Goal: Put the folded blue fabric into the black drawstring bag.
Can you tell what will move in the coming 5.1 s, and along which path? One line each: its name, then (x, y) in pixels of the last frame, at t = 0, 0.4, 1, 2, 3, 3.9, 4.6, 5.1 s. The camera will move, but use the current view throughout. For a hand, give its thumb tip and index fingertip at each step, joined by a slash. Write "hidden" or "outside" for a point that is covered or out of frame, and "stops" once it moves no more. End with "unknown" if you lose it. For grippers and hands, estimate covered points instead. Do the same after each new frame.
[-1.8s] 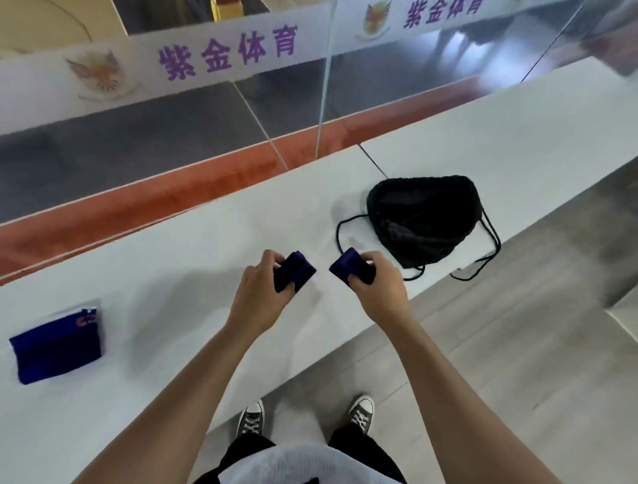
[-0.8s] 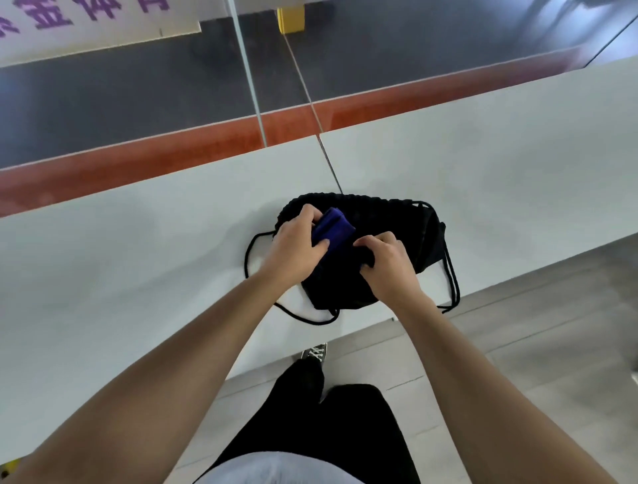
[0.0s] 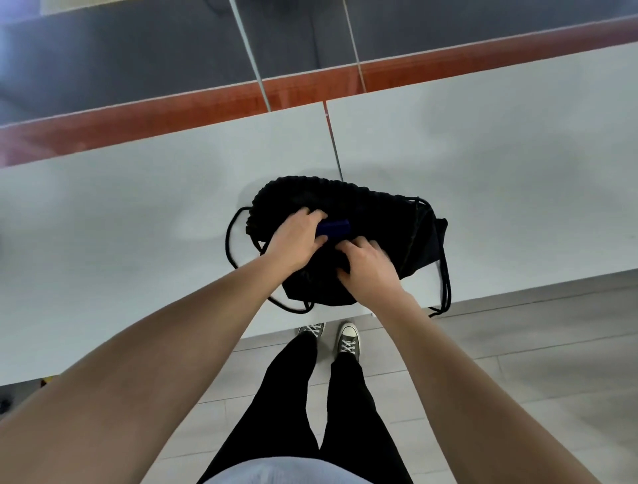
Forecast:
folded blue fabric with white edge: outside outside outside outside outside (31, 353) (268, 309) (346, 262)
left hand: (325, 236)/(324, 214) (266, 257)/(261, 226) outside outside outside outside (239, 308)/(234, 278) (306, 264)/(313, 238)
right hand: (341, 268)/(338, 247) (313, 241)/(308, 209) (1, 314)/outside outside outside (44, 365)/(62, 338) (319, 309)/(319, 292) (370, 260)/(366, 258)

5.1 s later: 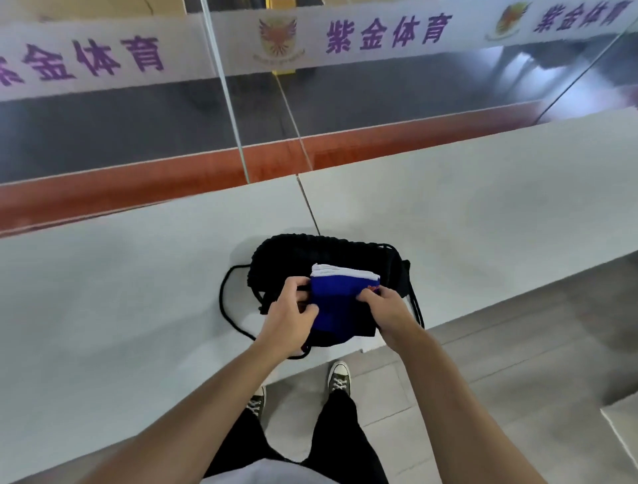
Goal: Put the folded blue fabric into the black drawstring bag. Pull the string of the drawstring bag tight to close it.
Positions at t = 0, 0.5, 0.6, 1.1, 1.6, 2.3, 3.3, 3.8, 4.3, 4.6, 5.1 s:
folded blue fabric with white edge: (343, 300) (335, 270) (334, 272) (361, 278) (369, 265) (369, 265) (383, 258) hidden hidden hidden hidden
black drawstring bag: (324, 274) (331, 287) (330, 287) (336, 286) (332, 282) (349, 276) (349, 263) (353, 277) (354, 291) (350, 299) (348, 296)
left hand: (309, 307)/(312, 284) (324, 310)/(318, 300) (319, 311)/(315, 302) (303, 293)/(297, 290) (373, 304)/(372, 289) (350, 281)/(353, 266) (288, 275)/(289, 281) (212, 248)/(222, 289) (213, 247)/(209, 274) (206, 251)/(201, 268) (277, 282)/(284, 263)
right hand: (361, 297)/(357, 296) (350, 271)/(344, 266) (347, 271)/(343, 269) (375, 271)/(377, 267) (399, 271)/(407, 252) (414, 243)/(403, 226) (418, 226)/(411, 232) (447, 216)/(439, 225) (425, 237)/(418, 242) (415, 290)/(406, 274) (401, 276)/(399, 278)

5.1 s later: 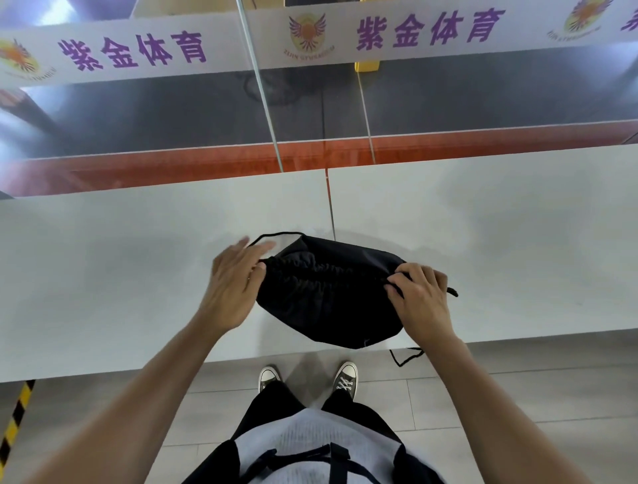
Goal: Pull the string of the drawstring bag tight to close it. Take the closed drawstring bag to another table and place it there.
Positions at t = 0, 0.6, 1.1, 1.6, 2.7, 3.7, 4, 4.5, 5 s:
black drawstring bag: (332, 292) (337, 273) (342, 256) (343, 262) (360, 344) hidden hidden hidden hidden
left hand: (257, 263)/(272, 247) (261, 218)/(244, 244) (160, 173)/(161, 208) (253, 203)/(242, 197) (338, 290)/(316, 289) unknown
right hand: (392, 284)/(391, 286) (418, 242)/(416, 265) (490, 217)/(482, 213) (428, 221)/(434, 216) (477, 412)/(473, 404) unknown

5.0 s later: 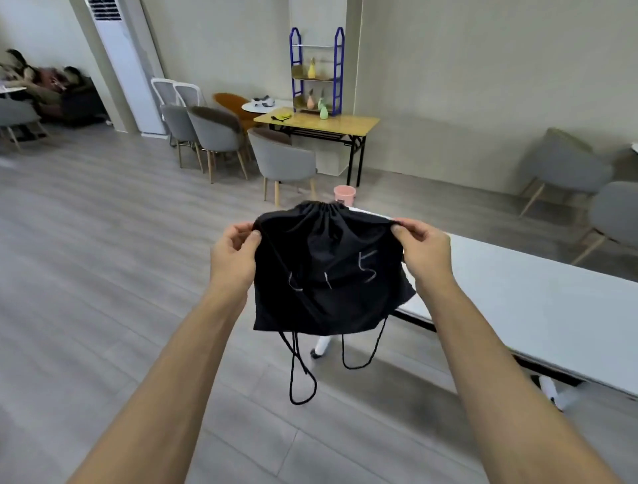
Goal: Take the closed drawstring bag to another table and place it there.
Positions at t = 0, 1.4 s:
black drawstring bag: (330, 270) (402, 220)
left hand: (256, 234)/(260, 229) (375, 197)/(377, 195)
right hand: (394, 228)/(390, 222) (444, 209)/(442, 208)

